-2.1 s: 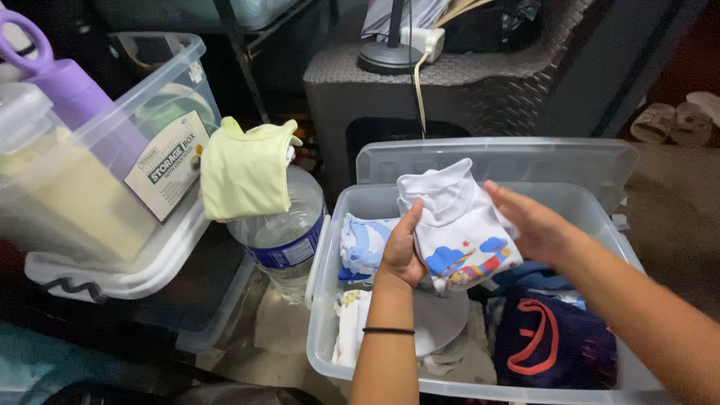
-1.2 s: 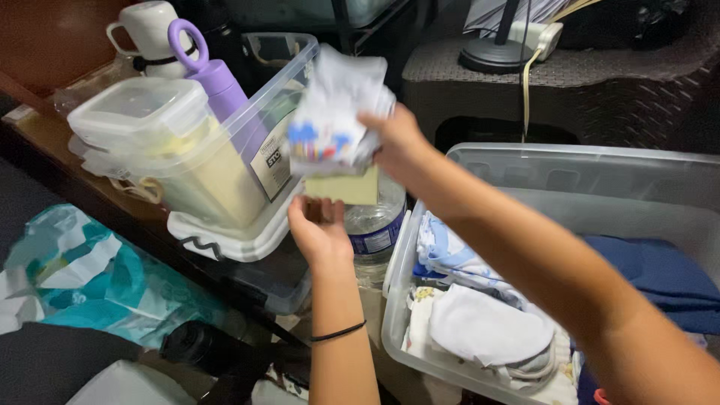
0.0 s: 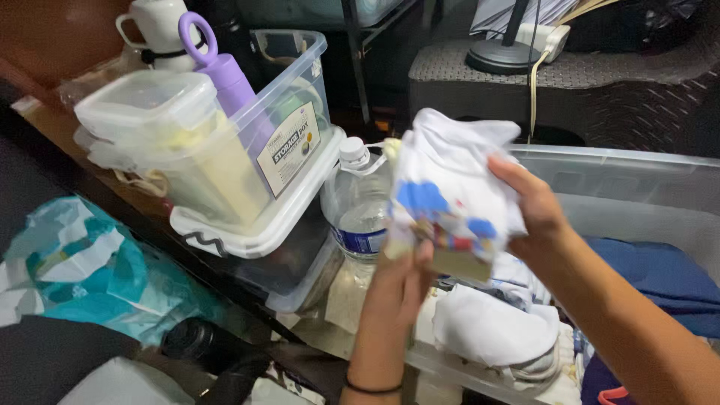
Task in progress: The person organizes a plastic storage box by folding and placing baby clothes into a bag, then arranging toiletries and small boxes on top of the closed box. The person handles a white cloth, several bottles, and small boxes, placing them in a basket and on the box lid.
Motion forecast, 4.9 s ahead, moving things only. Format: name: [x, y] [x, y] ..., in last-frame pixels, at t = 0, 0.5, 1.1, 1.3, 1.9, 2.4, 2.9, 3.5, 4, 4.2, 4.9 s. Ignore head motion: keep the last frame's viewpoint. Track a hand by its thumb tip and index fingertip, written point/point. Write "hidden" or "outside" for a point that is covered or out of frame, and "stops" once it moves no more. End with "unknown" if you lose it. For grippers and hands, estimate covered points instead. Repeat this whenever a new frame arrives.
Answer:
white printed baby clothes: [456, 189] [448, 303] [462, 279] [472, 279] [498, 282] [463, 301] [501, 273] [458, 296] [465, 302] [500, 255] [465, 307]
yellow folded baby clothes: [456, 263] [422, 323] [445, 339] [455, 339] [452, 355] [435, 336] [458, 326] [438, 348] [440, 336] [474, 288] [427, 347]
left hand: [421, 245]/[435, 232] [378, 279]/[428, 254] [423, 278]/[455, 272] [427, 277]/[456, 272] [427, 282]/[449, 275] [415, 277]/[447, 271] [419, 277]/[447, 270] [397, 275]/[439, 264] [400, 276]/[447, 268] [407, 274]/[449, 267] [410, 279]/[445, 264]
right hand: [494, 160]/[460, 161] [464, 279]/[481, 222] [495, 325]/[472, 302] [510, 298]/[491, 298] [563, 217]/[540, 228] [483, 399]/[445, 318] [518, 283]/[503, 271] [476, 382]/[438, 329] [497, 382]/[454, 318] [528, 278]/[506, 261] [491, 383]/[452, 327]

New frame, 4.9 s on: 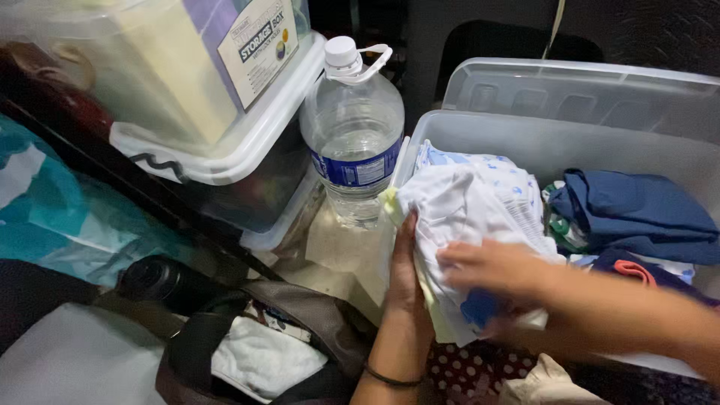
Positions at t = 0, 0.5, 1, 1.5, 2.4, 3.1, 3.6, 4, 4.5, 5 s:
white printed baby clothes: [467, 242] [490, 260] [441, 240] [321, 290] [285, 331] [313, 282] [285, 322] [288, 326] [273, 343] [262, 310]
yellow folded baby clothes: [431, 287] [431, 285] [380, 248] [279, 313] [264, 342] [277, 308] [273, 342] [292, 373] [295, 399] hidden
dark brown bag: [261, 343] [261, 343] [261, 343] [301, 368] [284, 398] outside [284, 393] [291, 388] [290, 358] [279, 356]
left hand: [404, 212]/[442, 195] [426, 211]/[460, 209] [319, 247]/[312, 244] [210, 340]/[195, 334] [223, 350]/[204, 299] [228, 369]/[195, 300] [226, 379]/[194, 304] [245, 355]/[215, 288] [274, 338]/[261, 318] [326, 322]/[307, 300]
right hand: [494, 322]/[452, 264] [524, 221]/[501, 233] [458, 223]/[439, 225] [343, 265]/[335, 267] [300, 309]/[277, 289] [312, 273]/[297, 263] [299, 298]/[298, 267] [274, 338]/[250, 330] [314, 356]/[320, 295] [357, 385]/[358, 370]

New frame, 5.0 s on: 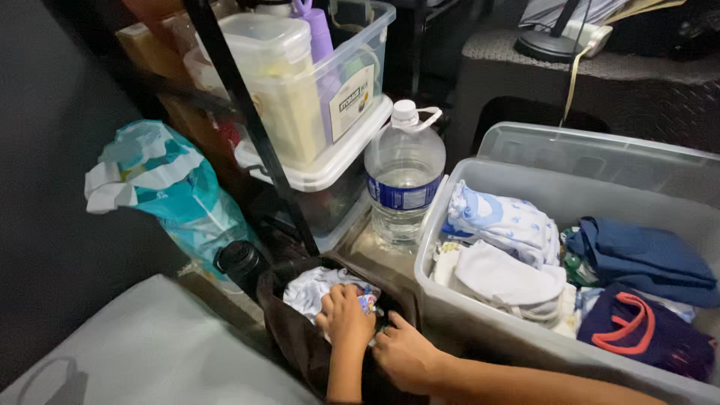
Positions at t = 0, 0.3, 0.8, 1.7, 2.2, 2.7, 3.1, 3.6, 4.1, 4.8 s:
white printed baby clothes: [324, 292] [299, 306] [302, 305] [309, 304] stops
dark brown bag: [332, 332] [307, 328] stops
translucent storage box lid: [608, 158] [608, 158] [608, 158] [622, 154] [630, 167] [660, 170] [696, 123] [644, 237] [591, 278] [588, 279]
left hand: [368, 317]/[355, 296] [364, 338]/[339, 314] [374, 156]/[330, 107] [519, 151]/[504, 125] [501, 188]/[489, 171] [439, 205]/[435, 190] [432, 217]/[432, 189] [417, 215]/[414, 211] [406, 221]/[412, 227] [442, 232]/[429, 228]
right hand: [390, 373]/[392, 361] [382, 378]/[388, 372] [424, 196]/[399, 137] [607, 129]/[599, 105] [676, 143]/[666, 134] [710, 135]/[695, 126] outside outside/[704, 249] [619, 389]/[608, 352] outside

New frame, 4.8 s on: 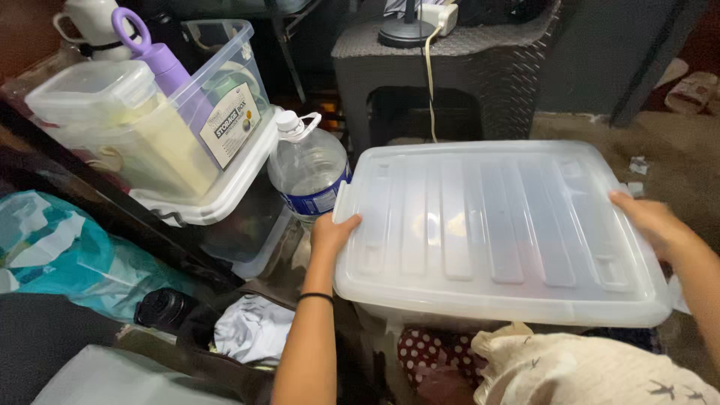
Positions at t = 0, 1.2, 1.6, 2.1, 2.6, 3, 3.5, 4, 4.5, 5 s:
translucent storage box lid: [495, 225] [514, 219] [490, 222] [502, 233] stops
white basket of toiletries: hidden hidden hidden hidden hidden outside outside hidden outside [456, 135]
left hand: [358, 218]/[349, 217] [369, 210]/[352, 212] [360, 213]/[341, 214] [372, 203]/[345, 181] [173, 19]/outside outside outside outside outside [402, 128]/[411, 107]
right hand: [608, 194]/[630, 206] [627, 200]/[637, 222] [607, 190]/[638, 199] [532, 187]/[529, 164] outside outside outside outside outside [503, 181]/[541, 143]

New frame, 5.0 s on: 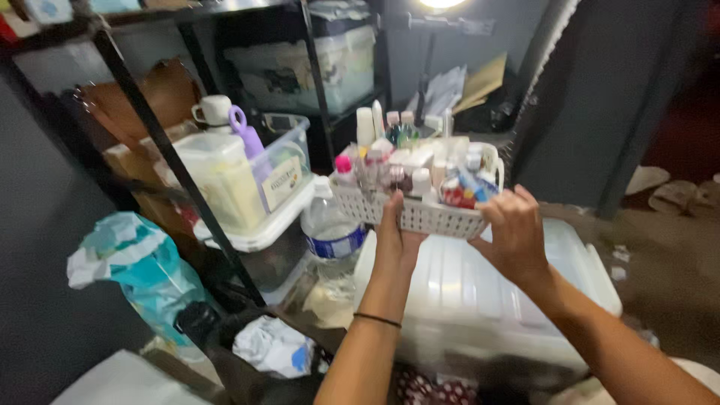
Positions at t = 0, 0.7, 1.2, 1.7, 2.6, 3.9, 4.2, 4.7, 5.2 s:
white basket of toiletries: [419, 191] [505, 259] [524, 263] [518, 255] [440, 189] [440, 189] [440, 189] [508, 248] [533, 259]
small light blue box: [56, 9] [56, 9] [56, 9] [56, 9] [56, 9] [166, 2] [354, 136] [406, 270] [412, 276]
left hand: [397, 192]/[406, 182] [463, 270]/[481, 261] [481, 270]/[500, 282] [443, 267]/[449, 276] [181, 105]/[150, 67] [144, 81]/[114, 24] [332, 151]/[307, 125] [408, 271]/[374, 246] [412, 283]/[405, 276]
right hand: [467, 236]/[482, 207] [538, 319]/[534, 302] [550, 334]/[544, 314] [521, 322]/[521, 294] [178, 61]/[174, 26] outside [395, 147]/[396, 128] [495, 301]/[491, 277] [511, 301]/[500, 283]

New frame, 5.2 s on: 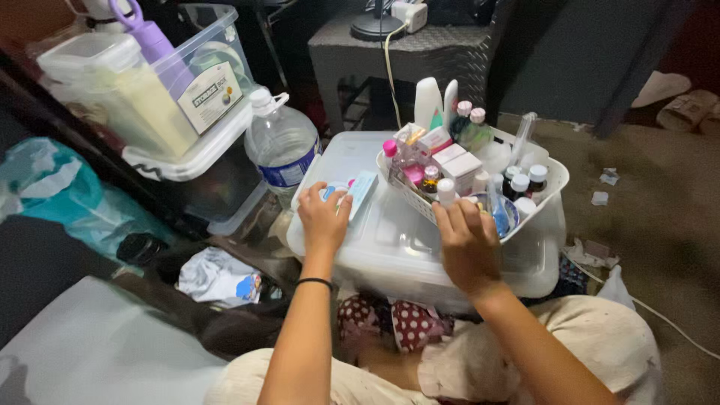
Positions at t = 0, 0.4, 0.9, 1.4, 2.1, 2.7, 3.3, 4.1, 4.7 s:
small light blue box: [351, 194] [355, 193] [366, 192] [393, 215] [345, 190] stops
left hand: [351, 201]/[345, 193] [371, 214]/[347, 194] [385, 228]/[368, 197] [380, 254]/[380, 236] [344, 230]/[334, 182] [504, 237]/[515, 210] outside [704, 203]/outside [340, 184]/[325, 165]
right hand: [444, 224]/[435, 205] [446, 229]/[441, 205] [465, 237]/[455, 218] [342, 237]/[343, 202] [351, 209]/[351, 184] [481, 233]/[496, 208] outside outside [371, 215]/[364, 196]

